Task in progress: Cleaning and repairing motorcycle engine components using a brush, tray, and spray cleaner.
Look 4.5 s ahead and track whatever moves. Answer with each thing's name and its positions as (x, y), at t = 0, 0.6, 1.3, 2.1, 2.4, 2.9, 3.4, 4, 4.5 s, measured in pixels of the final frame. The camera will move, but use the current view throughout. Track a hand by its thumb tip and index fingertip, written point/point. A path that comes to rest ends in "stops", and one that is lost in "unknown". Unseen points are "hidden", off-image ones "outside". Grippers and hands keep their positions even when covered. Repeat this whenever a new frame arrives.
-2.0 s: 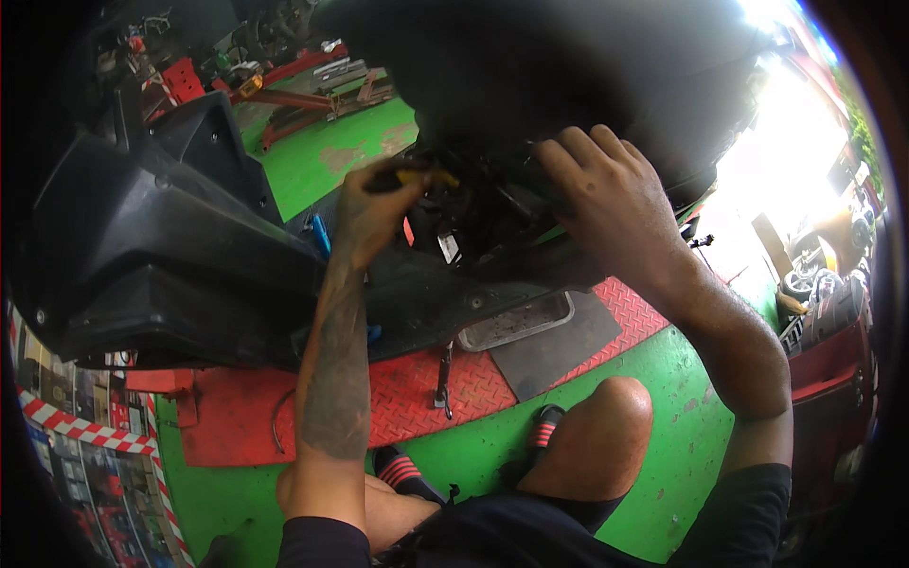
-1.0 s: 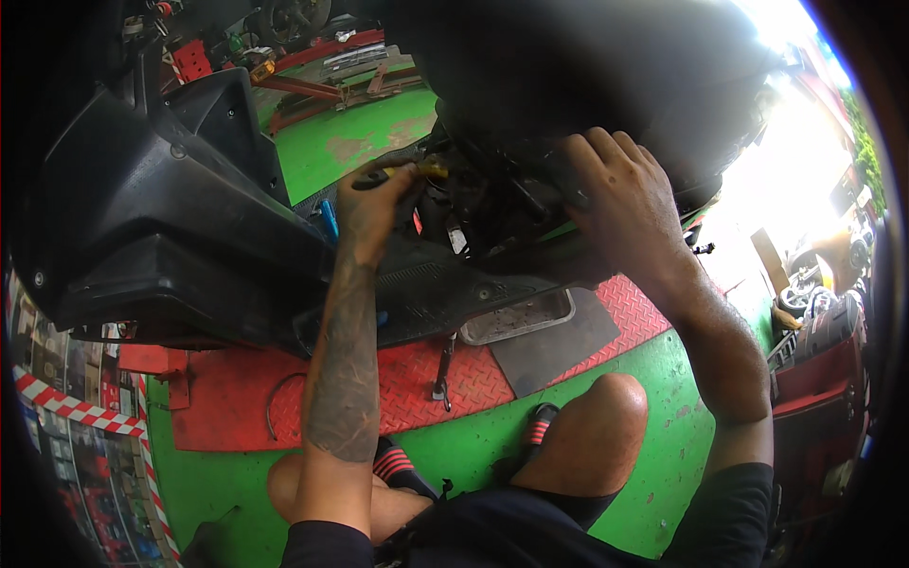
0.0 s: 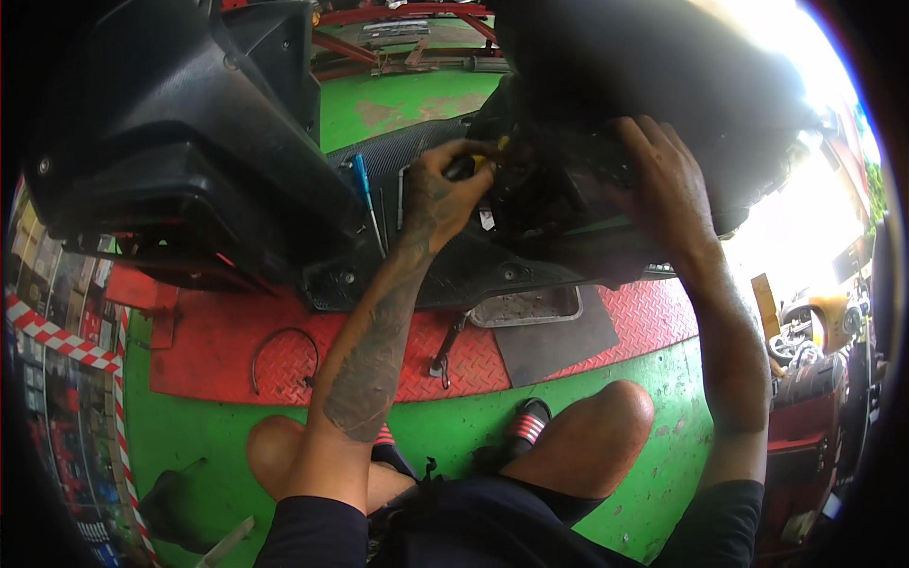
yellow-handled paintbrush: (483, 158) (497, 198) (504, 214) (503, 177) (488, 144) (488, 131) (461, 99) (462, 121) (510, 133)
left hand: (489, 165)/(488, 148) (501, 210)/(507, 194) (509, 217)/(513, 207) (504, 185)/(504, 172) (493, 142)/(495, 133) (487, 138)/(490, 126) (478, 113)/(474, 101) (466, 120)/(460, 112) (514, 138)/(510, 123)
right hand: (618, 180)/(618, 132) (624, 180)/(627, 137) (621, 160)/(614, 112) (618, 165)/(619, 124) (618, 168)/(619, 124) (612, 163)/(610, 120) stops

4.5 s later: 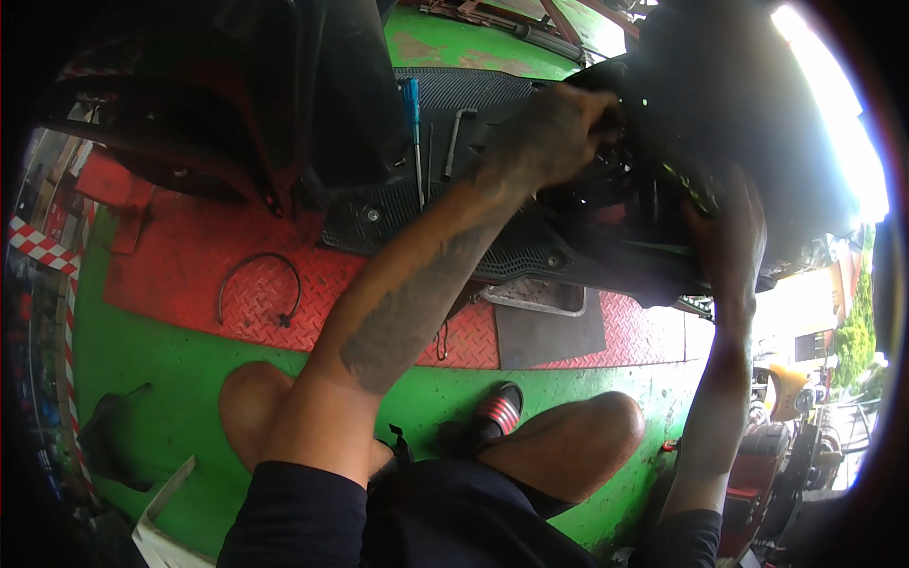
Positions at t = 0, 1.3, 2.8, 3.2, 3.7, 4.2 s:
yellow-handled paintbrush: (611, 121) (537, 154) (580, 110) (579, 109) (613, 113) (527, 99)
green plastic bottle: (699, 185) (703, 200) (728, 233) (662, 182) (684, 223) (657, 238)
left hand: (614, 128)/(614, 111) (538, 152)/(535, 146) (592, 131)/(598, 114) (576, 132)/(589, 121) (604, 129)/(627, 127) (543, 114)/(535, 104)
right hand: (692, 192)/(710, 159) (707, 214)/(728, 178) (726, 265)/(753, 220) (693, 208)/(682, 137) (694, 253)/(713, 193) (647, 246)/(670, 208)

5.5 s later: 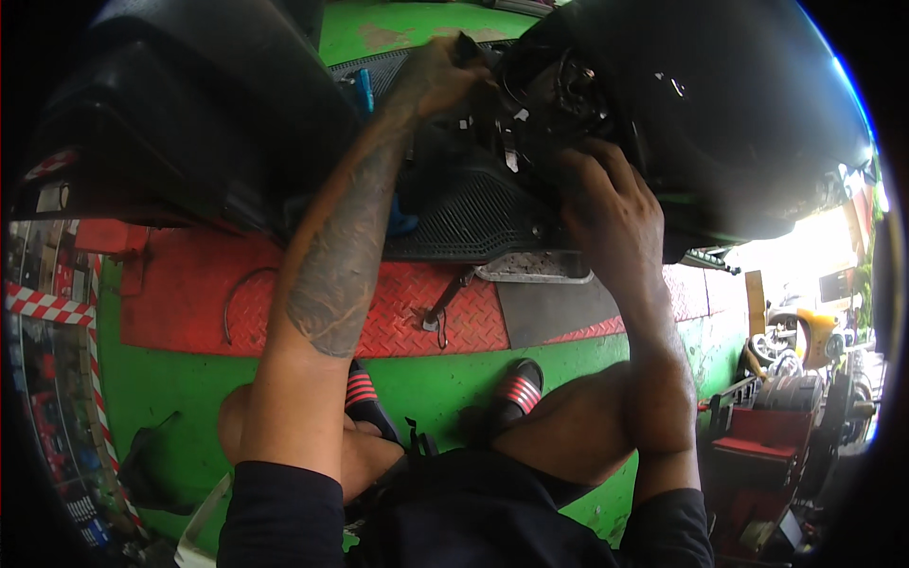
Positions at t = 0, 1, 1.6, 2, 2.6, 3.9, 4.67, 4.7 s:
yellow-handled paintbrush: (480, 68) (521, 132) hidden hidden (501, 96) (519, 133) (491, 121) (490, 116)
green plastic bottle: (565, 168) (589, 196) (553, 209) (540, 200) (520, 213) (495, 187) (491, 197) (489, 197)
left hand: (490, 82)/(484, 72) (514, 105)/(511, 110) (521, 120)/(506, 117) (512, 107)/(504, 107) (486, 86)/(483, 85) (516, 141)/(512, 133) (484, 128)/(482, 123) (483, 122)/(480, 118)
right hand: (576, 199)/(565, 160) (588, 217)/(601, 164) (562, 229)/(551, 186) (556, 227)/(544, 186) (542, 236)/(526, 200) (492, 222)/(480, 179) stops

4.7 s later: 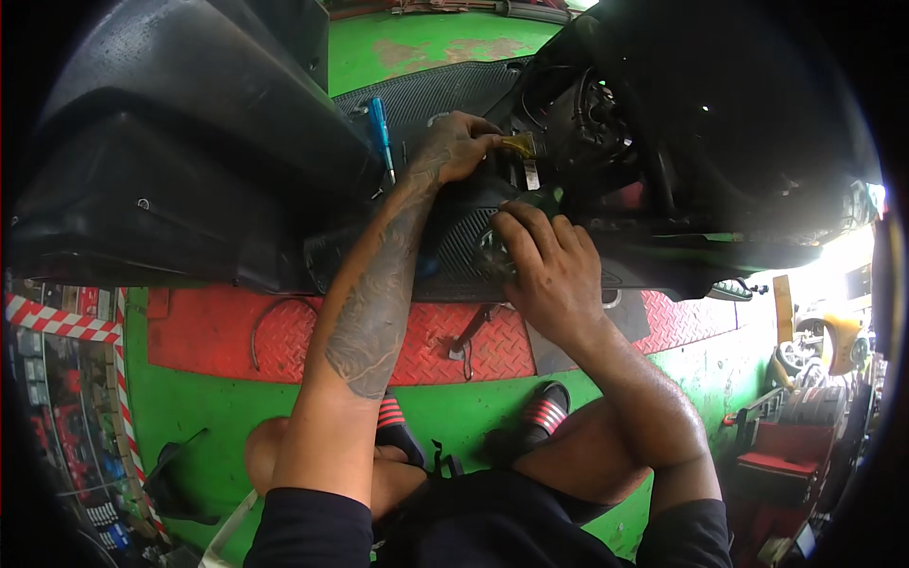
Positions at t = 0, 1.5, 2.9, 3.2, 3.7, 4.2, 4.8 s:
yellow-handled paintbrush: (511, 142) (509, 135) hidden hidden hidden (527, 132) (515, 109)
green plastic bottle: (511, 237) (539, 217) (538, 245) (530, 259) (534, 258) (519, 246) (537, 258)
left hand: (504, 150)/(501, 144) (491, 119)/(480, 118) (526, 148)/(519, 136) (533, 153)/(521, 141) (542, 176)/(539, 170) (512, 138)/(507, 134) (497, 105)/(489, 99)
right hand: (516, 259)/(497, 218) (536, 256)/(521, 204) (544, 271)/(527, 221) (538, 284)/(520, 231) (545, 288)/(524, 239) (528, 284)/(509, 239) (535, 293)/(522, 244)

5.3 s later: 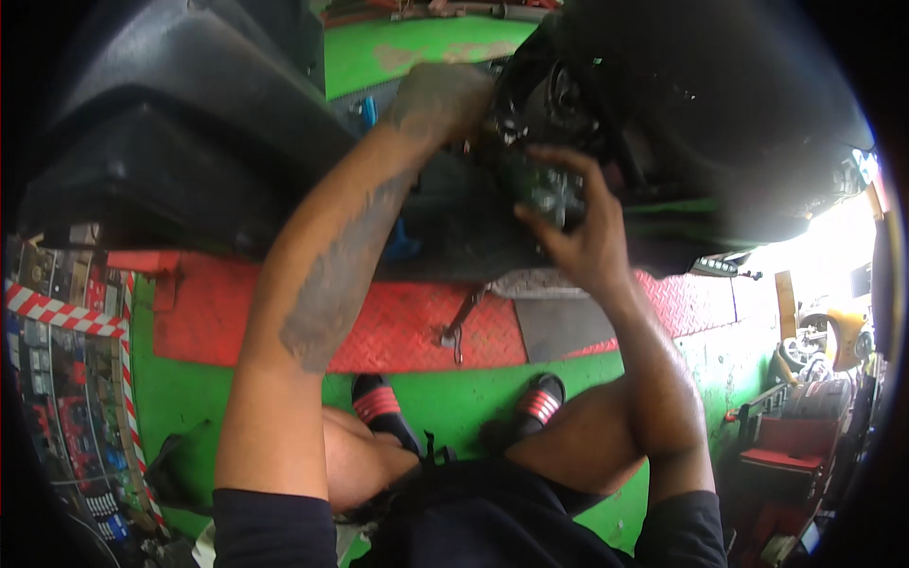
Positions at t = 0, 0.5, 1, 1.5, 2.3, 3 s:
yellow-handled paintbrush: (476, 135) (474, 243) (525, 279) (495, 265) (495, 300) (435, 196)
green plastic bottle: (543, 186) (567, 184) (567, 196) (566, 208) (580, 203) (570, 118)
left hand: (463, 112)/(465, 107) (450, 270)/(460, 286) (541, 297)/(528, 321) (517, 272)/(515, 278) (513, 308)/(518, 317) (419, 234)/(412, 213)
right hand: (521, 217)/(541, 158) (541, 196)/(581, 148) (563, 203)/(604, 150) (557, 215)/(590, 161) (557, 221)/(593, 163) (549, 136)/(583, 88)

